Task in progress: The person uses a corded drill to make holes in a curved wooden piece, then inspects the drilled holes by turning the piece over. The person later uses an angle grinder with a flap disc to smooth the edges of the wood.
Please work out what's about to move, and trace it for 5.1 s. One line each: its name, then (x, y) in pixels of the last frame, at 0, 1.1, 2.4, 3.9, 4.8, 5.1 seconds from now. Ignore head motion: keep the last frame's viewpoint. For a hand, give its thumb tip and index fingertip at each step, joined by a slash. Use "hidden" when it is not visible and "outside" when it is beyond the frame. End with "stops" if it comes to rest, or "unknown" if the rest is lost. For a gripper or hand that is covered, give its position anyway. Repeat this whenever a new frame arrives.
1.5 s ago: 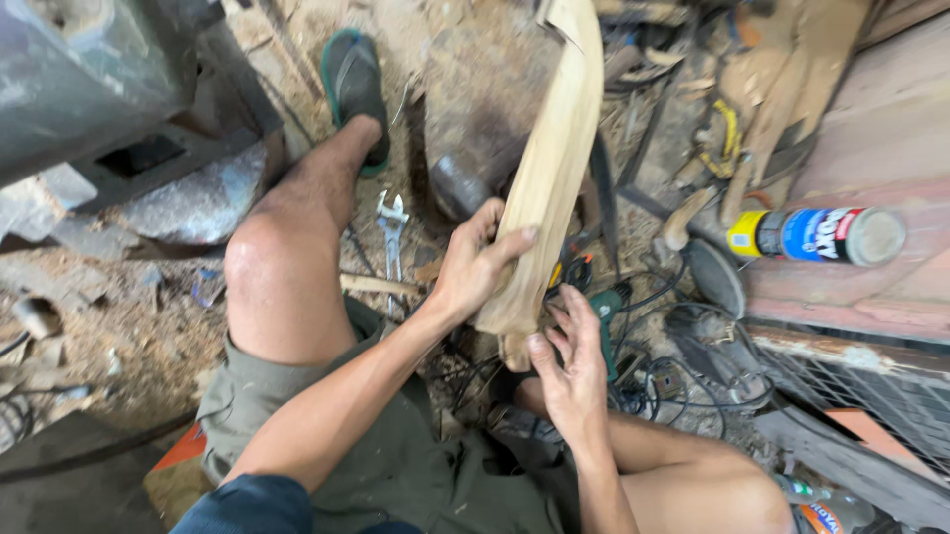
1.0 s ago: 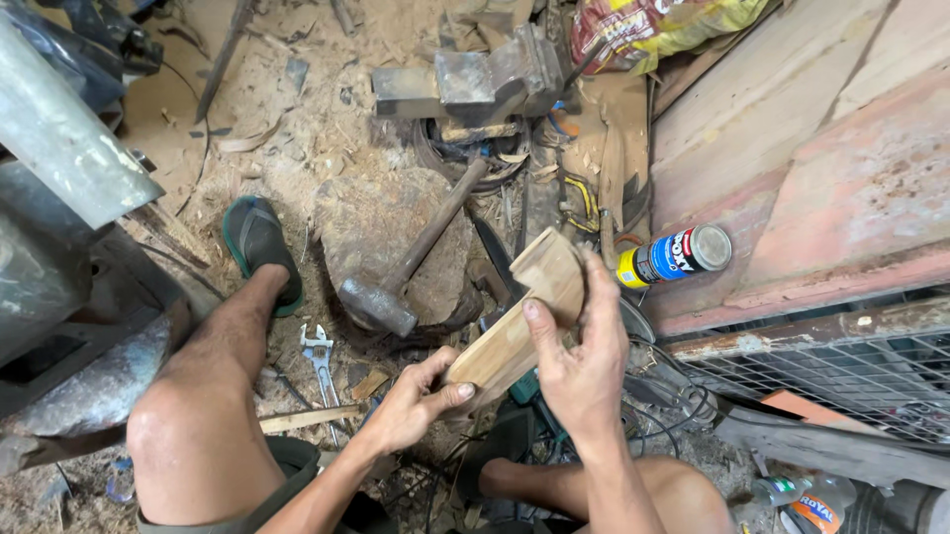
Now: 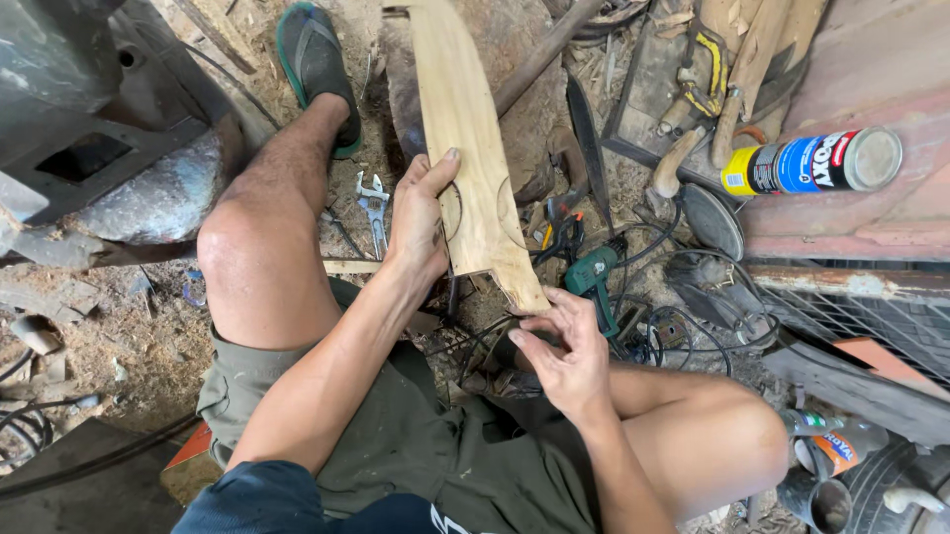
curved pale wooden sheath: (465, 148) (534, 131) (605, 219) (609, 232) stops
left hand: (453, 153)/(456, 162) (506, 206)/(511, 195) (536, 278)/(522, 265) (541, 280)/(540, 255) (552, 299)/(557, 223) (557, 338)/(549, 222)
right hand: (515, 337)/(547, 293) (602, 257)/(606, 222) (634, 164)/(679, 154) (667, 178)/(771, 119) (678, 157)/(747, 110) (675, 161)/(746, 121)

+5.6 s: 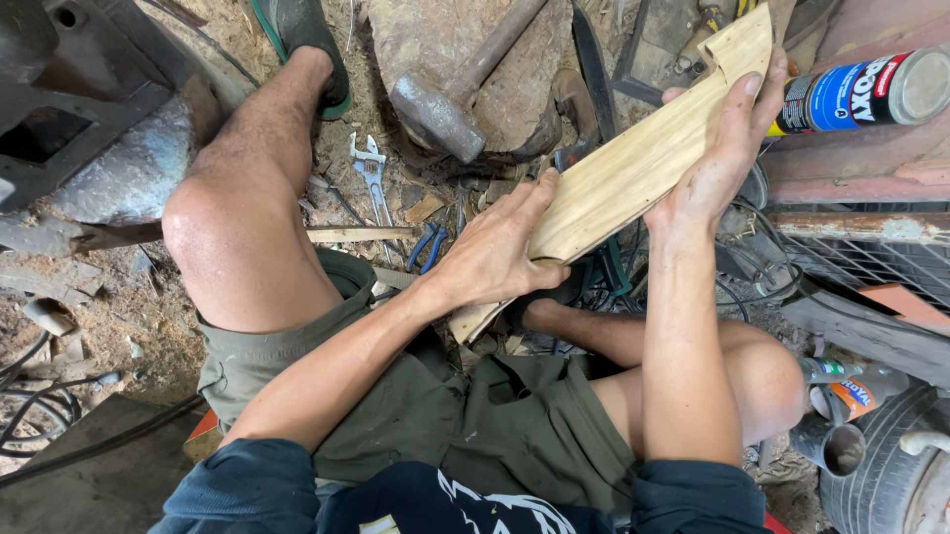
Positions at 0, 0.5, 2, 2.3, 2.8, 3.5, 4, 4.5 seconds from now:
curved pale wooden sheath: (623, 178) (620, 178) (621, 194) (632, 202) (604, 172) (492, 74) (488, 72) (489, 86)
left hand: (560, 276)/(547, 166) (558, 276)/(548, 165) (558, 242)/(535, 162) (569, 245)/(581, 248) (581, 242)/(586, 237) (514, 140)/(521, 123) (511, 139)/(521, 128) (513, 141)/(517, 133)
right hand: (761, 81)/(781, 42) (766, 92)/(779, 57) (684, 115)/(728, 79) (706, 109)/(726, 67) (679, 97)/(692, 63) (515, 274)/(562, 234) (525, 267)/(554, 238) (525, 269)/(555, 240)

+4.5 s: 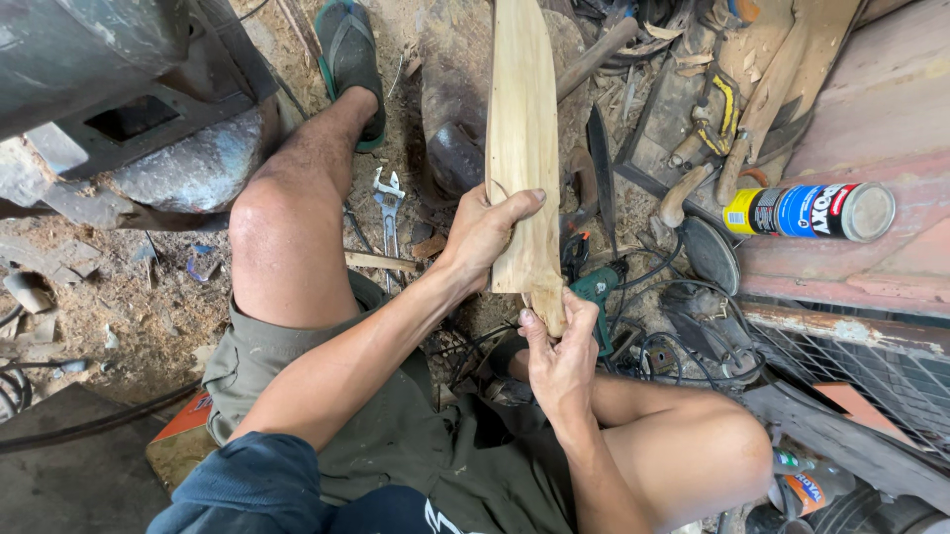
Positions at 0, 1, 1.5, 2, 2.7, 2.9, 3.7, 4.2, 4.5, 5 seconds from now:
curved pale wooden sheath: (522, 148) (620, 251) (619, 261) (620, 253) (592, 184) (609, 210) (600, 228) stops
left hand: (538, 197)/(539, 192) (531, 336)/(548, 308) (533, 331)/(552, 307) (582, 308)/(586, 297) (591, 239)/(588, 231) (600, 265)/(594, 247) (604, 269)/(602, 259) (605, 264)/(602, 257) (606, 265)/(603, 262) (604, 267)/(599, 269)
right hand: (529, 313)/(559, 291) (657, 247)/(790, 181) (695, 250)/(736, 194) (721, 151)/(720, 134) (668, 157)/(682, 139) (661, 130)/(698, 95) (624, 135)/(667, 113) stops

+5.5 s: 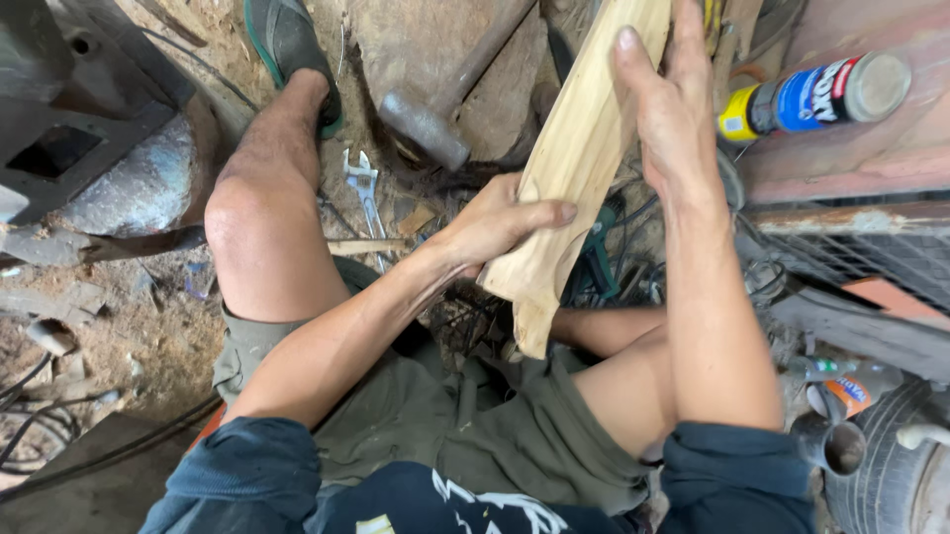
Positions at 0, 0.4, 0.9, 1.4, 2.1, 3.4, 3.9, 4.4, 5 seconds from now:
curved pale wooden sheath: (582, 148) (625, 200) (623, 207) (628, 196) (613, 182) (599, 148) (602, 172) (592, 184) (585, 181)
left hand: (565, 218)/(571, 205) (547, 294)/(560, 264) (544, 292)/(555, 261) (551, 291)/(561, 257) (548, 274)/(559, 237) (539, 247)/(556, 205) (584, 192)/(600, 203) (572, 197)/(594, 206) (542, 208)/(567, 222)
right hand: (624, 43)/outside (841, 51)/(707, 29) (832, 59)/(720, 37) (830, 55)/(710, 46) (660, 92)/(747, 6) (608, 191)/(629, 116) (649, 89)/(628, 80) (634, 97)/(613, 88) (636, 89)/(629, 77)

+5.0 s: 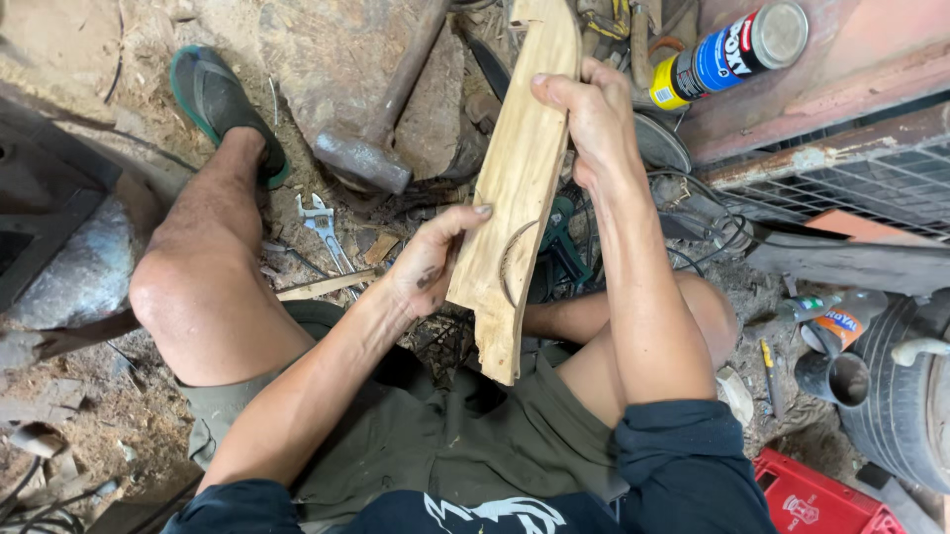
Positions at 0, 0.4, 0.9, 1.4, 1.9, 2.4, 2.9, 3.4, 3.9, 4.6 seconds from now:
curved pale wooden sheath: (520, 178) (518, 159) (427, 83) (421, 91) (427, 96) (561, 150) (575, 174) (576, 181) (570, 172) (562, 175)
left hand: (484, 212)/(514, 220) (501, 234)/(515, 214) (446, 165)/(449, 135) (438, 168)/(442, 139) (447, 166)/(446, 143) (523, 277)/(515, 237) (521, 278)/(495, 254) (527, 282)/(500, 261) (525, 276)/(496, 259) (529, 280)/(517, 245)
right hand: (543, 82)/(537, 73) (535, 72)/(529, 60) (498, 273)/(516, 207) (484, 276)/(498, 217) (523, 251)/(521, 205) (612, 96)/(678, 9) (619, 59)/(674, 24) (622, 62)/(670, 29) (598, 82)/(666, 9) (553, 120)/(619, 44)

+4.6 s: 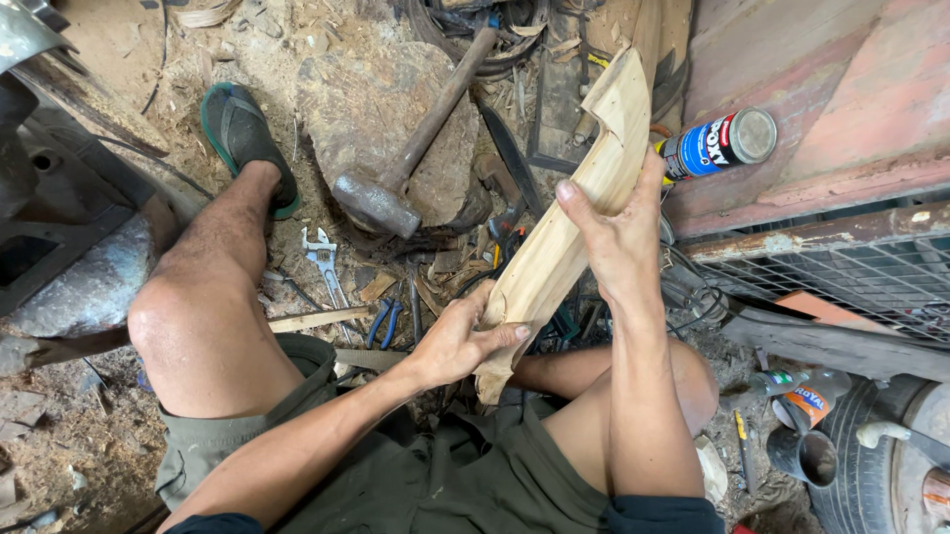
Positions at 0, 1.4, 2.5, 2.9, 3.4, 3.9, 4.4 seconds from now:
curved pale wooden sheath: (564, 237) (557, 227) (544, 212) (531, 219) (501, 231) (480, 218) (446, 230)
teal corded drill: (563, 319) (563, 319) (563, 319) (563, 319) (563, 319) (563, 319) (543, 278)
left hand: (525, 331)/(515, 296) (523, 328)/(512, 295) (515, 304)/(513, 273) (504, 275)/(511, 261) (483, 266)/(499, 255) (466, 248)/(480, 237) (445, 259)/(416, 244)
right hand: (561, 189)/(622, 133) (545, 182)/(618, 126) (547, 201)/(553, 170) (541, 193)/(544, 170) (545, 185)/(527, 181) (544, 219)/(527, 225) (515, 309)/(557, 266)

